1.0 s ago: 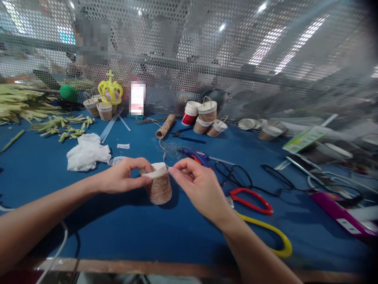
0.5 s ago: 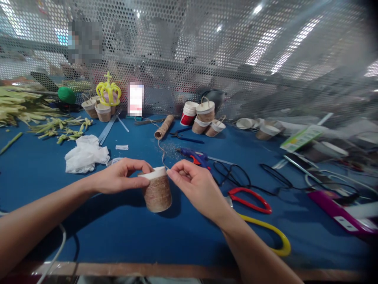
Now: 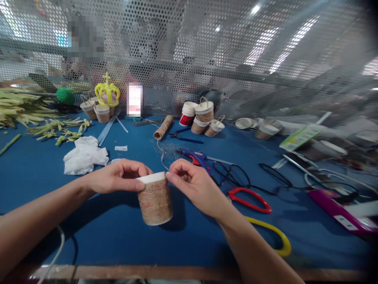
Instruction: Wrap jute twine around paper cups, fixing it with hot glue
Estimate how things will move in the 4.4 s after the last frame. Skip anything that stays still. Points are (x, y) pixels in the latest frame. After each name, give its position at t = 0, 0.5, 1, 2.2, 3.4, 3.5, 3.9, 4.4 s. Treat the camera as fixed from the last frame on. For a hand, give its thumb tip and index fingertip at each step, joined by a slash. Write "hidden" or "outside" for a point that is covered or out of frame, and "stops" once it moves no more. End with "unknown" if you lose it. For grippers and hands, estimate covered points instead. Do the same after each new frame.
twine-wrapped paper cup: (155, 199) (156, 196) (149, 191) (149, 186) (151, 169) (156, 172) (152, 168) (152, 168)
blue hot glue gun: (196, 158) (196, 158) (196, 158) (196, 158) (199, 141) (206, 133) (193, 156) (190, 173)
jute twine strand: (162, 160) (162, 158) (161, 157) (160, 157) (167, 174) stops
left hand: (146, 187)/(142, 190) (144, 180)/(144, 182) (154, 188)/(150, 182) (153, 185)/(148, 190) (145, 171)/(144, 177) (148, 172)/(147, 177) (146, 169)/(145, 173) (148, 167)/(145, 173)
right hand: (167, 173)/(173, 181) (169, 173)/(173, 179) (160, 178)/(166, 184) (161, 180)/(162, 186) (202, 154)/(202, 151) (201, 151)/(202, 148) (183, 170)/(181, 172) (180, 178)/(175, 179)

